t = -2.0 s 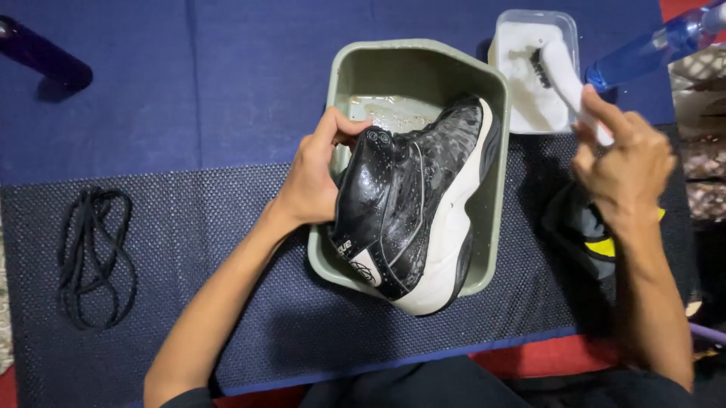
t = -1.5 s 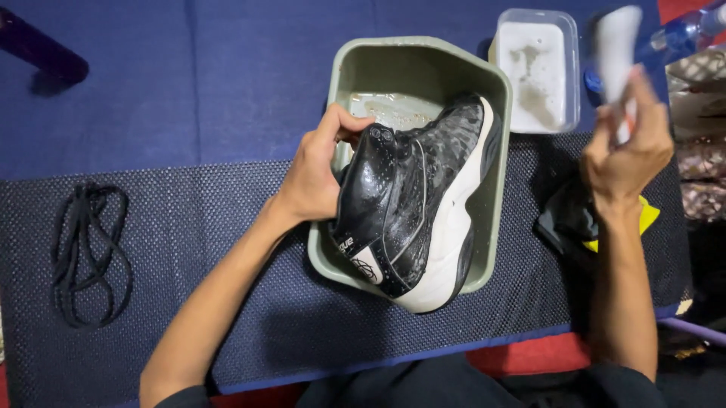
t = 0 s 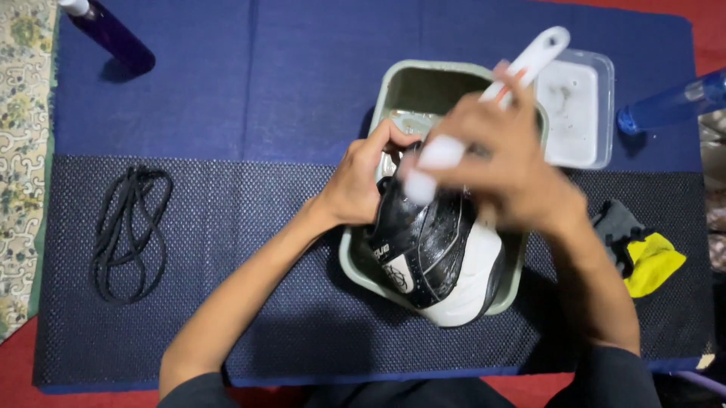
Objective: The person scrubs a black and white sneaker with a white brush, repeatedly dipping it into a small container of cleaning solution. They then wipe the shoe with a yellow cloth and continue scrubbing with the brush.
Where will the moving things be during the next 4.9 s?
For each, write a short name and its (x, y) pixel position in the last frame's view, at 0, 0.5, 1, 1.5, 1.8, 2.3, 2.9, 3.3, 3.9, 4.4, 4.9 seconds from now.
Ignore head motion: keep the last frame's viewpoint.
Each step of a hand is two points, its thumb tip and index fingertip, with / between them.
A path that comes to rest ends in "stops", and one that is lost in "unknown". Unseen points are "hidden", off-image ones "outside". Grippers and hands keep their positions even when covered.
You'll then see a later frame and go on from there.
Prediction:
black and white sneaker: (445, 227) (444, 228) (446, 221) (457, 210) (445, 210) (450, 212) (443, 216) stops
white brush with orange stripe: (485, 111) (477, 108) (456, 132) (419, 165) (417, 239) (526, 263) (510, 167) (511, 120) (515, 111) (503, 108) (506, 114)
left hand: (426, 194)/(414, 148) (421, 195)/(399, 158) (424, 207)/(412, 147) (415, 178)/(405, 155) (426, 212)/(410, 151) (426, 218)/(414, 156) (423, 179)/(412, 144) (421, 170)/(410, 138) (423, 166)/(412, 137) (420, 166)/(410, 140) (416, 161)/(411, 140)
right hand: (458, 178)/(415, 164) (443, 180)/(390, 180) (394, 230)/(364, 227) (350, 252)/(328, 242) (383, 287)/(335, 275) (415, 321)/(372, 303) (464, 238)/(416, 247) (468, 176)/(442, 178) (467, 172)/(458, 165) (448, 157)/(439, 134) (452, 161)/(445, 141)

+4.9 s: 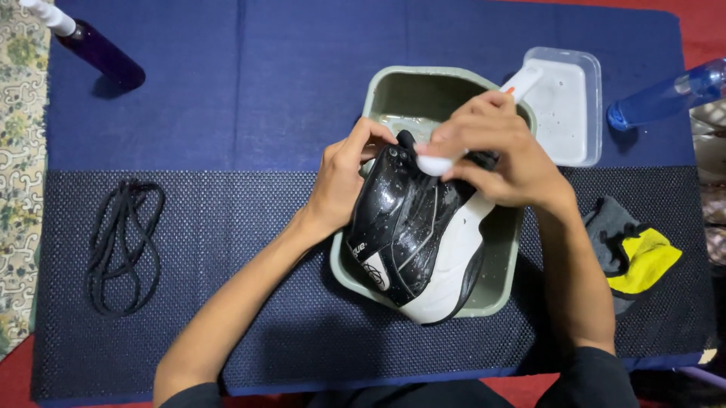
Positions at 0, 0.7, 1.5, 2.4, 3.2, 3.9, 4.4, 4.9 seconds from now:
white brush with orange stripe: (485, 116) (494, 124) (491, 154) (503, 165) (489, 194) (482, 230) (391, 254) (362, 176)
left hand: (400, 166)/(394, 145) (398, 163)/(393, 145) (399, 167)/(393, 143) (400, 166)/(393, 144) (397, 166)/(393, 145) (397, 167)/(392, 145) (399, 167)/(392, 147) (374, 155)/(391, 145)
right hand: (435, 164)/(427, 144) (453, 182)/(439, 173) (449, 219)/(421, 229) (436, 273)/(425, 270) (494, 287)/(431, 286) (387, 315)/(362, 317) (351, 328)/(342, 313) (348, 280)/(331, 281)

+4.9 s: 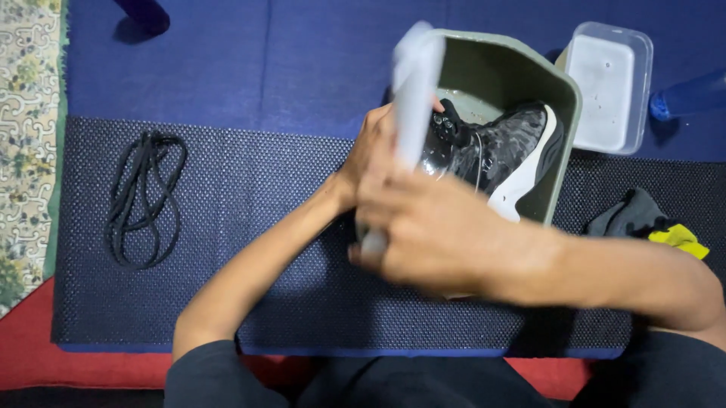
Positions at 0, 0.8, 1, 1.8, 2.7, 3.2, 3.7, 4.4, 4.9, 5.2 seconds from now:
black and white sneaker: (474, 184) (486, 166) (469, 200) (464, 185) (467, 188) (472, 192) (475, 193) (472, 194) stops
white brush with orange stripe: (403, 142) (421, 89) (474, 88) (528, 156) (491, 141) (354, 186) (406, 236) (590, 191) (577, 142) (587, 132)
left hand: (416, 121)/(431, 113) (429, 143)/(435, 115) (431, 127)/(427, 122) (439, 139)/(436, 113) (437, 145)/(435, 116) (434, 130)/(436, 114) (437, 150)/(438, 115) (444, 142)/(438, 117) stops
right hand: (380, 249)/(361, 249) (368, 224)/(379, 224) (381, 232)/(382, 228) (460, 260)/(416, 259) (415, 262)/(394, 264) (381, 201)/(381, 198) (417, 300)/(399, 271) (493, 286)/(448, 275) (527, 234)/(475, 230) (527, 206)/(491, 210)

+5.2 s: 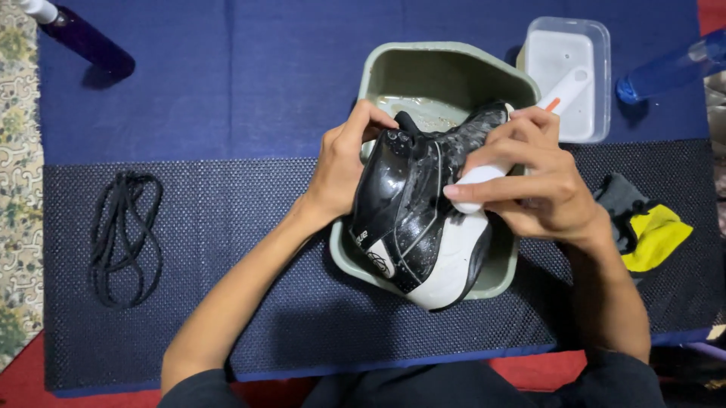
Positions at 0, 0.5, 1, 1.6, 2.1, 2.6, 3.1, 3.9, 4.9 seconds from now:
white brush with orange stripe: (524, 136) (552, 121) (572, 112) (602, 78) (602, 58) (576, 70) (579, 72) (610, 64) (620, 68)
right hand: (477, 213)/(446, 219) (485, 180)/(470, 183) (496, 166)/(485, 169) (518, 134)/(493, 139) (534, 117)/(510, 115) (522, 127)/(509, 121) (530, 127)/(512, 120) (540, 124)/(523, 111) (542, 122)/(515, 110)

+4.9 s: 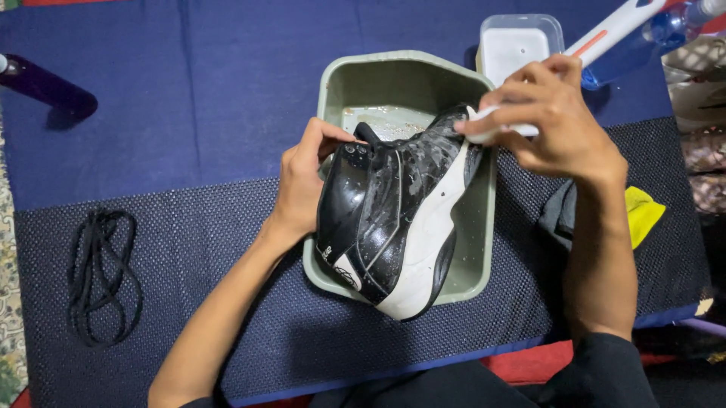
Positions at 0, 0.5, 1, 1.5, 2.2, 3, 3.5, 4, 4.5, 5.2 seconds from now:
black and white sneaker: (400, 213) (403, 213) (401, 212) (401, 210) (402, 210) (410, 212) (411, 211) (409, 203) (422, 175) (426, 170)
white brush with orange stripe: (565, 62) (547, 74) (552, 75) (563, 67) (566, 73) (626, 110) (652, 87) (621, 75) (636, 69) (637, 81)
left hand: (363, 165)/(350, 141) (364, 165)/(351, 141) (364, 166)/(351, 142) (364, 166)/(351, 141) (367, 165)/(355, 139) (376, 179)/(382, 139) (381, 186)/(384, 143) (365, 167)/(361, 171) (358, 129)/(364, 141) (389, 162)/(406, 106)
right hand: (501, 120)/(471, 112) (485, 133)/(467, 139) (489, 146)/(463, 149) (501, 135)/(469, 136) (512, 135)/(473, 131) (537, 110)/(543, 80) (561, 72)/(576, 40) (557, 63)/(579, 32) (568, 74)/(593, 39) (558, 116)/(551, 116)

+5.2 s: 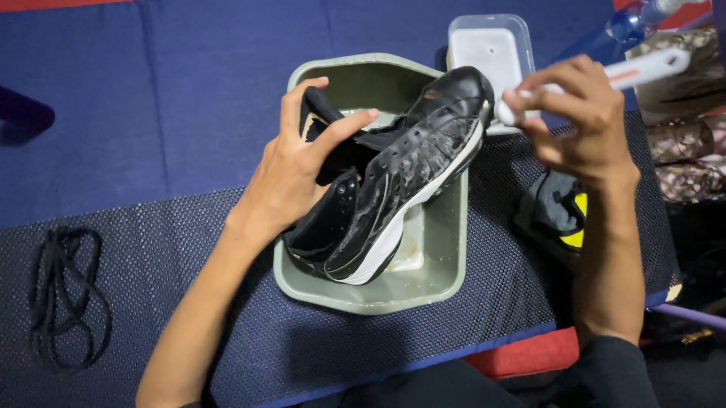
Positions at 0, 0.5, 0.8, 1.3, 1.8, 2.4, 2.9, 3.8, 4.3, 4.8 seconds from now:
white brush with orange stripe: (593, 83) (598, 85) (574, 104) (570, 131) (552, 139) (549, 144) (544, 134) (600, 70) (574, 58) (588, 47)
left hand: (357, 171)/(367, 115) (360, 173)/(364, 122) (357, 171)/(363, 124) (359, 174)/(363, 126) (359, 172)/(363, 125) (369, 168)/(362, 111) stops
right hand: (521, 119)/(514, 118) (511, 132)/(517, 134) (500, 160)/(490, 154) (475, 167)/(466, 174) (463, 182)/(453, 183) (456, 190)/(445, 196) (452, 190)/(436, 194) (518, 117)/(498, 113) (510, 90)/(495, 82) (506, 86)/(454, 90)

